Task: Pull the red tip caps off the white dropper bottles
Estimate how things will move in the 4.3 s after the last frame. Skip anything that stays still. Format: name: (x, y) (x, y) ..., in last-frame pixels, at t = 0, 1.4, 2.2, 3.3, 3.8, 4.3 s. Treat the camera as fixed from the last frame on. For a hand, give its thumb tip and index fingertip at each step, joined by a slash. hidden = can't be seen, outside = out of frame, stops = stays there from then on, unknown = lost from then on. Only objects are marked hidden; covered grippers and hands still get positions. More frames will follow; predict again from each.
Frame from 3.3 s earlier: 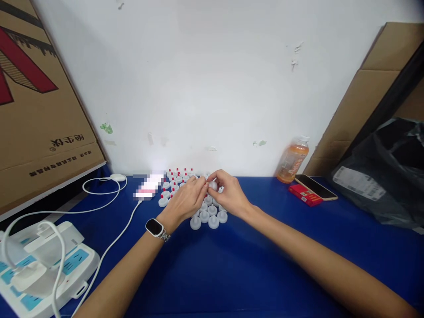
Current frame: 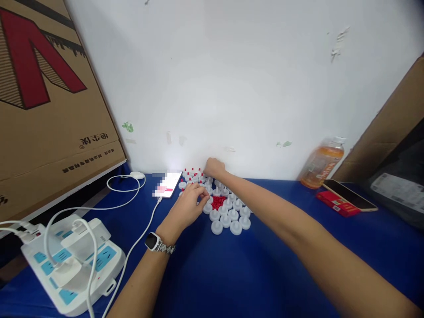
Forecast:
white plastic dropper bottle: hidden hidden (208, 174) (230, 192) (240, 206) (249, 188)
left hand: (209, 196)/(208, 200) (221, 196)/(220, 198) (209, 200)/(207, 209) (217, 196)/(216, 199) (225, 193)/(225, 202) (208, 181)/(209, 195)
right hand: (206, 172)/(208, 166) (244, 195)/(239, 191) (210, 172)/(207, 172) (227, 193)/(224, 188) (235, 201)/(228, 196) (246, 188)/(245, 180)

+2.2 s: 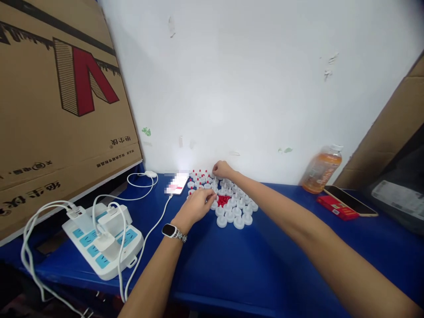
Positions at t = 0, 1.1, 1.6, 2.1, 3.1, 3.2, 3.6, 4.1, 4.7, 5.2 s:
white plastic dropper bottle: (214, 175) (234, 189) (243, 199) (251, 186) hidden hidden hidden hidden hidden hidden
white plastic dropper bottle: hidden hidden hidden hidden (211, 178) (210, 179) (209, 182) (232, 190) (256, 188) hidden
left hand: (216, 195)/(213, 203) (223, 191)/(222, 195) (230, 188)/(230, 197) (216, 178)/(216, 190) (206, 187)/(203, 198) (205, 187)/(200, 198) (202, 189)/(200, 196) (225, 191)/(221, 195) (213, 178)/(218, 191) (219, 184)/(220, 185)
right hand: (216, 173)/(213, 174) (232, 190)/(229, 186) (238, 195)/(233, 190) (248, 185)/(248, 179) (213, 176)/(211, 176) (211, 179)/(210, 179) (206, 185)/(208, 182) (231, 192)/(228, 186) (254, 191)/(247, 184) (243, 193)/(240, 191)

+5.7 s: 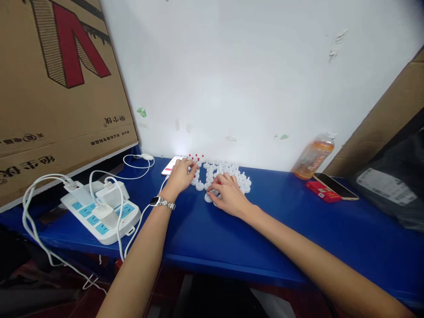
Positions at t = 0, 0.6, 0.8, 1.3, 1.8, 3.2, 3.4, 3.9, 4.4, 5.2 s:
white plastic dropper bottle: hidden (194, 179) (199, 168) (224, 174) (239, 168) hidden hidden hidden hidden hidden
white plastic dropper bottle: hidden hidden hidden hidden hidden (213, 169) (222, 172) (231, 166) (230, 166) (243, 168)
left hand: (197, 165)/(197, 171) (188, 168)/(190, 169) (194, 164)/(194, 166) (221, 171)/(217, 179) (221, 171)/(221, 172) (209, 166)/(205, 172) (218, 169)/(217, 174) (224, 162)/(221, 171) (225, 161)/(224, 173) (224, 170)/(223, 172)
right hand: (209, 194)/(207, 193) (193, 176)/(194, 175) (199, 164)/(198, 164) (222, 175)/(220, 170) (236, 167)/(232, 164) (210, 171)/(207, 170) (221, 175)/(218, 171) (229, 169)/(227, 161) (230, 171)/(224, 161) (238, 168)/(236, 165)

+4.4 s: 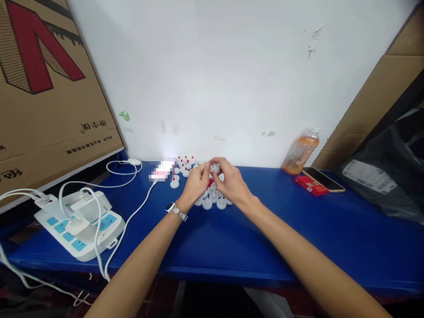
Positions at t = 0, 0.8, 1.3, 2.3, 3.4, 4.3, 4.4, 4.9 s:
white plastic dropper bottle: (215, 168) (229, 169) hidden hidden hidden hidden hidden hidden
left hand: (210, 163)/(210, 176) (211, 172)/(211, 174) (181, 168)/(183, 175) (196, 170)/(194, 174) (177, 163)/(181, 166) (180, 168)/(182, 173) stops
right hand: (215, 173)/(209, 164) (225, 169)/(223, 166) (197, 166)/(194, 167) (199, 172)/(197, 169) (200, 163)/(198, 163) (189, 164)/(190, 164) (190, 163)/(191, 163) (189, 159)/(189, 159)

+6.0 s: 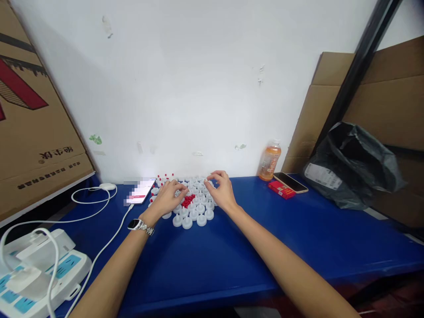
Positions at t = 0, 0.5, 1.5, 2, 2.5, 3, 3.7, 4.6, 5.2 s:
white plastic dropper bottle: hidden hidden hidden (170, 176) (190, 187) (192, 185) hidden hidden hidden
left hand: (188, 187)/(187, 190) (175, 188)/(176, 193) (156, 185)/(160, 190) (155, 182)/(157, 182) (185, 184)/(185, 187) (187, 180)/(185, 191) (175, 191)/(177, 195) (157, 190)/(157, 198) (183, 191)/(182, 195)
right hand: (208, 180)/(207, 179) (185, 181)/(183, 180) (169, 182)/(170, 176) (168, 178)/(171, 171) (187, 189)/(189, 185) (188, 187)/(188, 186) (191, 177)/(190, 176) (171, 177)/(173, 173) (188, 193)/(185, 190)

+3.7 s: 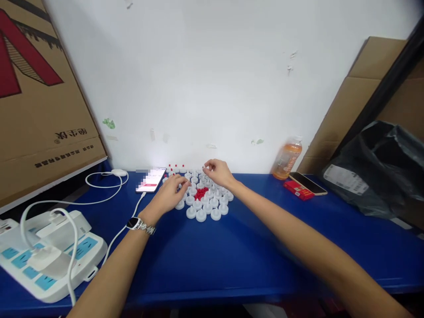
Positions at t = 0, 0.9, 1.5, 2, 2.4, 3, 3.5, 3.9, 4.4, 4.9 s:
white plastic dropper bottle: hidden hidden (206, 186) (216, 181) hidden hidden hidden hidden hidden hidden
white plastic dropper bottle: hidden hidden hidden hidden hidden hidden (172, 179) (178, 175) (207, 187) (212, 185)
left hand: (189, 182)/(190, 187) (170, 180)/(169, 188) (199, 183)/(196, 187) (189, 166)/(189, 181) (192, 181)/(194, 184) (173, 180)/(175, 185) (160, 181)/(162, 184) (169, 178)/(171, 181) (201, 183)/(201, 191) (199, 175)/(199, 187)
right hand: (205, 169)/(203, 169) (182, 169)/(183, 165) (203, 186)/(200, 183) (216, 181)/(212, 178) (213, 185)/(212, 185) (183, 208)/(183, 206) (171, 178)/(174, 176) (179, 171)/(178, 170) (205, 189)/(201, 185) (206, 182)/(200, 181)

